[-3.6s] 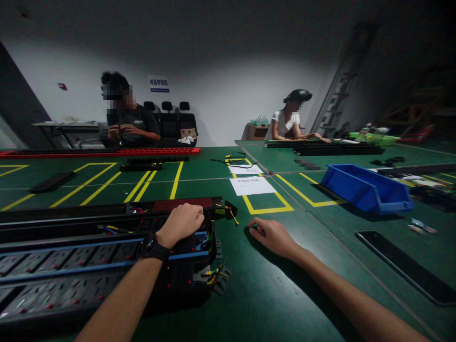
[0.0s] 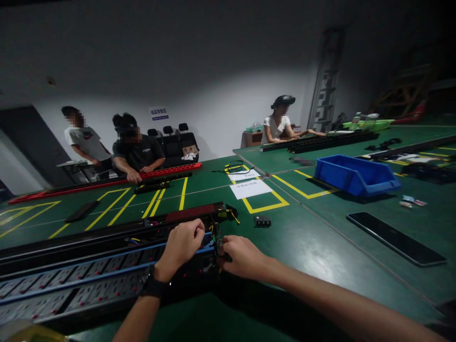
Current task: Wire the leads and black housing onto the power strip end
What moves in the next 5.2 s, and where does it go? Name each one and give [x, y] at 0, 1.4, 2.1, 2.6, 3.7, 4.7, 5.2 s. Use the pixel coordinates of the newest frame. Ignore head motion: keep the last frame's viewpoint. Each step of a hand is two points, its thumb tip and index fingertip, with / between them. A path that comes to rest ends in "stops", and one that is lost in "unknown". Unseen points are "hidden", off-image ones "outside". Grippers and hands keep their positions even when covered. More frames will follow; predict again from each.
black plastic housing: [219, 249] [277, 218] hidden hidden [283, 223] stops
left hand: [198, 229]/[202, 234] [216, 238]/[218, 239] [216, 237]/[216, 240] [217, 237]/[218, 240] [218, 240]/[217, 247] [214, 240]/[216, 240] [212, 240]/[217, 242]
right hand: [221, 262]/[223, 264] [272, 203]/[278, 214] [277, 211]/[284, 220] [280, 220]/[280, 223] [277, 225]/[271, 213] [269, 224]/[267, 218] [241, 215]/[238, 208]

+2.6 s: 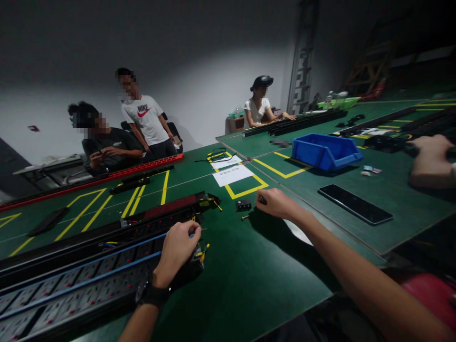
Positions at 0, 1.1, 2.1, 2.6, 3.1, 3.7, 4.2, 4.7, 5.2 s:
black plastic housing: [214, 200] [214, 200] [214, 200] [214, 200] [227, 194] hidden hidden [232, 194] [232, 194]
yellow-green lead wire: [217, 204] [217, 204] [217, 204] [217, 204] [217, 204] [217, 204] [207, 203] [194, 221] [187, 230]
left hand: [198, 228]/[200, 232] [199, 232]/[199, 239] [195, 232]/[197, 232] [193, 232]/[199, 234] [191, 234]/[197, 235] [183, 232]/[189, 233] [179, 223]/[180, 223] [193, 227]/[193, 224] [180, 220]/[181, 222]
right hand: [258, 203]/[258, 206] [256, 208]/[251, 197] [250, 208]/[248, 203] [222, 203]/[220, 197] [230, 189]/[230, 192] [230, 199]/[229, 202] [211, 206]/[210, 209] [195, 225]/[190, 225] [214, 204]/[213, 204]

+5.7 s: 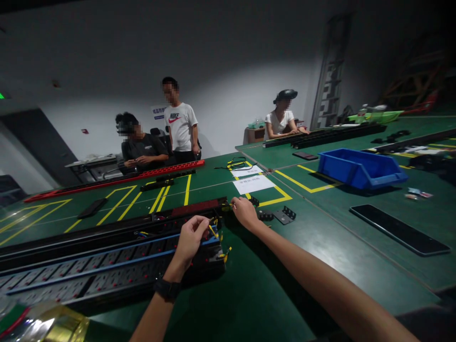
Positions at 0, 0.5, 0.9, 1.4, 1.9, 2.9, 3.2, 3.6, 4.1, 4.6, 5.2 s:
yellow-green lead wire: [212, 229] [213, 231] [213, 232] [212, 230] [211, 231] [213, 234] [212, 233] [207, 233] [207, 233] [213, 228] [232, 225]
left hand: [211, 220]/[209, 224] [212, 222]/[209, 225] [212, 221]/[210, 226] [210, 222]/[209, 226] [208, 223]/[209, 227] [210, 223]/[210, 227] [209, 223]/[209, 227] [204, 220]/[204, 225] [204, 221]/[204, 225] [209, 221]/[209, 223] [256, 225]/[256, 229]
right hand: [235, 204]/[232, 205] [235, 205]/[234, 207] [232, 209]/[231, 207] [253, 210]/[251, 213] [220, 214]/[220, 217] [266, 206]/[270, 214] [268, 207]/[267, 213] [230, 210]/[228, 210] [207, 217]/[205, 219] [261, 211]/[261, 214] [278, 221]/[278, 222]

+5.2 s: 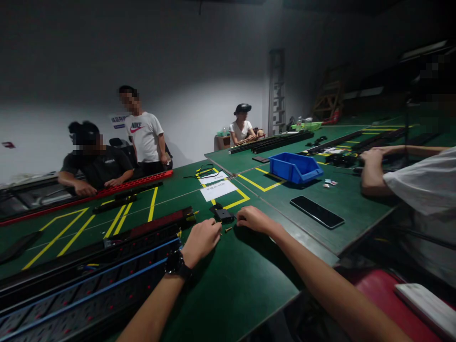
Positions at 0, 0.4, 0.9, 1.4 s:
yellow-green lead wire: [193, 237] [205, 232] [220, 226] [177, 236]
left hand: [217, 232]/[218, 235] [226, 228]/[226, 228] [214, 218]/[215, 222] [174, 240]/[173, 242]
right hand: [239, 223]/[239, 224] [239, 222]/[238, 224] [239, 224]/[237, 223] [212, 241]/[208, 238]

